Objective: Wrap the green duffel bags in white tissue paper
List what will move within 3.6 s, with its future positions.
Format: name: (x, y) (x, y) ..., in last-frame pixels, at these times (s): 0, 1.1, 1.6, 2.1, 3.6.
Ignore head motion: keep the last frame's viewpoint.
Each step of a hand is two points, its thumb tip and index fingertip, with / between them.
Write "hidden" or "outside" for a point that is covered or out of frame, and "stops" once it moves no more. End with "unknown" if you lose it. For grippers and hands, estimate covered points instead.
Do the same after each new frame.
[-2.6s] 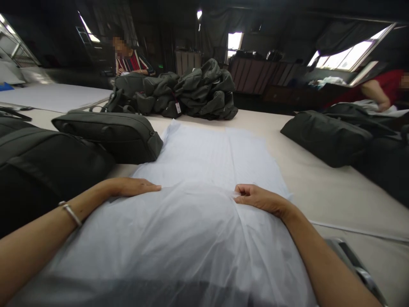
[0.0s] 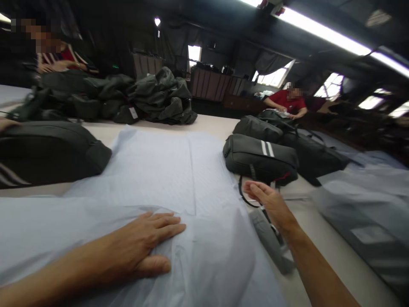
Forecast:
white tissue paper sheet: (134, 252) hidden (156, 261) (86, 255) (108, 234)
right hand: (250, 189)/(244, 189) (290, 256)/(286, 259) (297, 280)/(296, 288) (226, 216)/(229, 217) unknown

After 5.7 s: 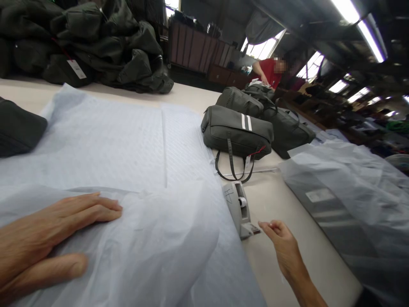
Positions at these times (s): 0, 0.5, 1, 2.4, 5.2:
right hand: (260, 223)/(268, 228) (247, 229)/(257, 237) unknown

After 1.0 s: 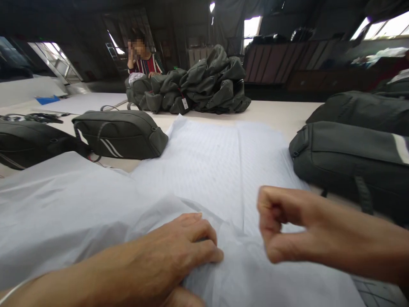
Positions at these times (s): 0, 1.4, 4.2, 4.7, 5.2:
white tissue paper sheet: (134, 243) (77, 258) hidden (134, 287) (100, 227)
left hand: outside/(226, 272) (128, 204)/(154, 167) unknown

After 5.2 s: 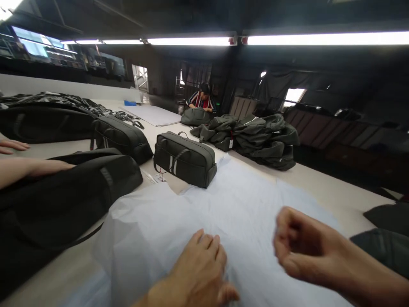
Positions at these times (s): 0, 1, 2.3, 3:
white tissue paper sheet: (192, 256) (216, 293) outside outside
left hand: (237, 290)/(223, 252) (228, 282)/(223, 247) outside outside
right hand: (263, 253)/(264, 231) (311, 243)/(313, 233) outside unknown

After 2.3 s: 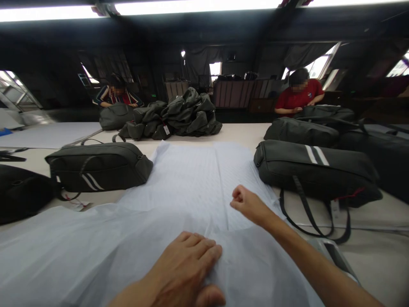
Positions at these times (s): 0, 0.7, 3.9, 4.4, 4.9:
white tissue paper sheet: (163, 260) (195, 277) (164, 235) (143, 250) (115, 268)
left hand: (226, 303)/(226, 256) (208, 276)/(217, 244) unknown
right hand: (235, 208)/(236, 201) outside (215, 244)/(201, 229) (203, 202)/(198, 198) (201, 197)/(200, 190)

